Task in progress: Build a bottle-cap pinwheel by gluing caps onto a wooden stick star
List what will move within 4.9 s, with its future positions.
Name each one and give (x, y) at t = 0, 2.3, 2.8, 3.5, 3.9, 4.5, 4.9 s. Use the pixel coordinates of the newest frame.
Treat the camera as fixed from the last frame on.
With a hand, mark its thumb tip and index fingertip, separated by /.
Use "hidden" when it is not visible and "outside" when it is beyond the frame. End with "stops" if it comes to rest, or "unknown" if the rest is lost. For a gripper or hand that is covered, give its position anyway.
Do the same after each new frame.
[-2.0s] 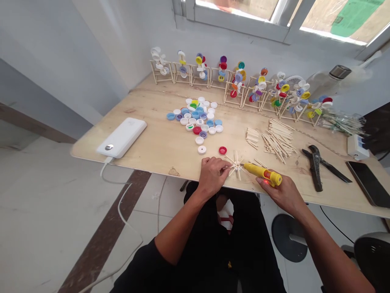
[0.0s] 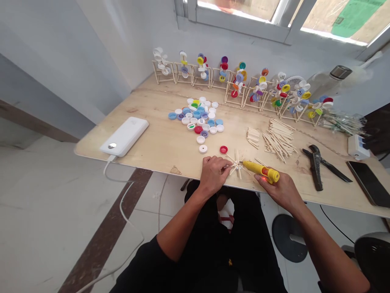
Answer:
yellow hot glue gun: (262, 171) (263, 180) (332, 182) (333, 186) (343, 175) (326, 171) (328, 174)
right hand: (256, 176)/(261, 180) (255, 185)/(261, 190) (300, 182)/(298, 179) (314, 188)/(318, 178) (335, 178)/(337, 174) (329, 179)/(329, 174) (331, 182)/(332, 170)

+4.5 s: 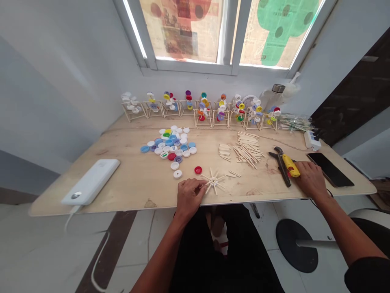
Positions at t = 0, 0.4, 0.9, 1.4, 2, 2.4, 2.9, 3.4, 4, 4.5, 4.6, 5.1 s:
white bottle cap with center hole: (177, 173) (177, 173) (177, 173) (177, 173) (177, 173) (177, 173) (179, 173) (187, 181) (207, 207) (224, 186) (226, 184) (215, 179)
left hand: (206, 186)/(208, 186) (206, 186)/(208, 186) (205, 187)/(207, 187) (204, 188)/(207, 186) (204, 187)/(207, 187) (199, 186)/(203, 184) (179, 179)/(179, 175) (186, 186)/(183, 180) (203, 211)/(200, 207) (196, 195)/(197, 194) (195, 192)/(197, 190) (202, 187)/(204, 186)
right hand: (295, 172)/(295, 167) (297, 174)/(295, 164) (249, 181)/(246, 177) (239, 175)/(240, 177) (241, 175)/(242, 177) (241, 175)/(243, 177) (240, 176)/(243, 178) (243, 175)/(244, 175) (213, 215)/(204, 201) (226, 193)/(222, 184) (227, 189)/(223, 180) (215, 183)/(212, 178)

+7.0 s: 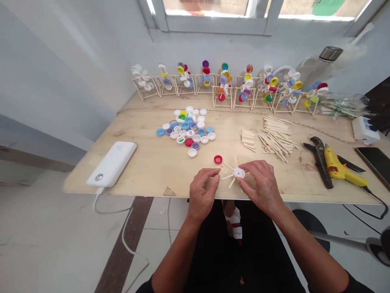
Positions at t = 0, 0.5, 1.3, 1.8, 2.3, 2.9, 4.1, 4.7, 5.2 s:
wooden stick star: (237, 173) (239, 194) (230, 230) (231, 228) (231, 220) (235, 193) (238, 193) (225, 196) (206, 181)
white bottle cap with center hole: (239, 173) (244, 188) (235, 223) (236, 223) (237, 216) (237, 192) (240, 195) (226, 201) (206, 182)
left hand: (219, 178)/(222, 174) (237, 203)/(236, 188) (228, 237)/(225, 214) (230, 233)/(226, 214) (233, 226)/(228, 209) (238, 202)/(234, 189) (241, 206)/(239, 193) (226, 209)/(224, 198) (206, 185)/(203, 180)
right hand: (240, 177)/(239, 171) (247, 200)/(245, 187) (246, 254)/(242, 242) (250, 255)/(246, 241) (246, 242)/(245, 227) (245, 207)/(241, 195) (247, 200)/(250, 167) (230, 203)/(232, 171) (231, 189)/(229, 171)

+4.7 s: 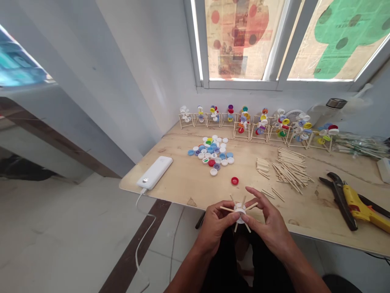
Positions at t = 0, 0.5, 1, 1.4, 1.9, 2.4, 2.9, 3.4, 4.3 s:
wooden stick star: (239, 212) (223, 197) (216, 189) stops
white bottle cap with center hole: (240, 216) (223, 198) (216, 187) stops
pile of assorted bottle caps: (211, 153) (211, 153) (211, 153) (215, 152) (213, 152) (220, 158) (221, 161) stops
left hand: (240, 215)/(239, 209) (225, 196)/(222, 194) (212, 179)/(209, 174) (210, 139)/(209, 136) (227, 146)/(223, 141) (220, 142)/(220, 140) (218, 151)/(218, 149) (235, 148)/(233, 149) (234, 155)/(238, 153)
right hand: (243, 214)/(246, 188) (244, 204)/(244, 190) (251, 201)/(249, 190) stops

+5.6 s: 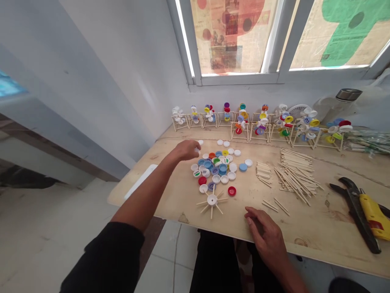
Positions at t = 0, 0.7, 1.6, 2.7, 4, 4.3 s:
wooden stick star: (212, 202) (212, 202) (212, 202) (212, 202) (218, 210) (246, 209)
white bottle cap with center hole: (212, 199) (212, 199) (212, 199) (212, 199) (219, 207) (246, 207)
pile of assorted bottle caps: (216, 166) (216, 166) hidden (218, 168) (214, 176) (214, 176)
left hand: (196, 155)/(200, 152) (203, 146)/(203, 142) unknown
right hand: (251, 221)/(246, 210) (249, 222)/(246, 212) (249, 221)/(244, 211) (251, 222)/(246, 212) (264, 228)/(260, 215) (260, 220)/(262, 198)

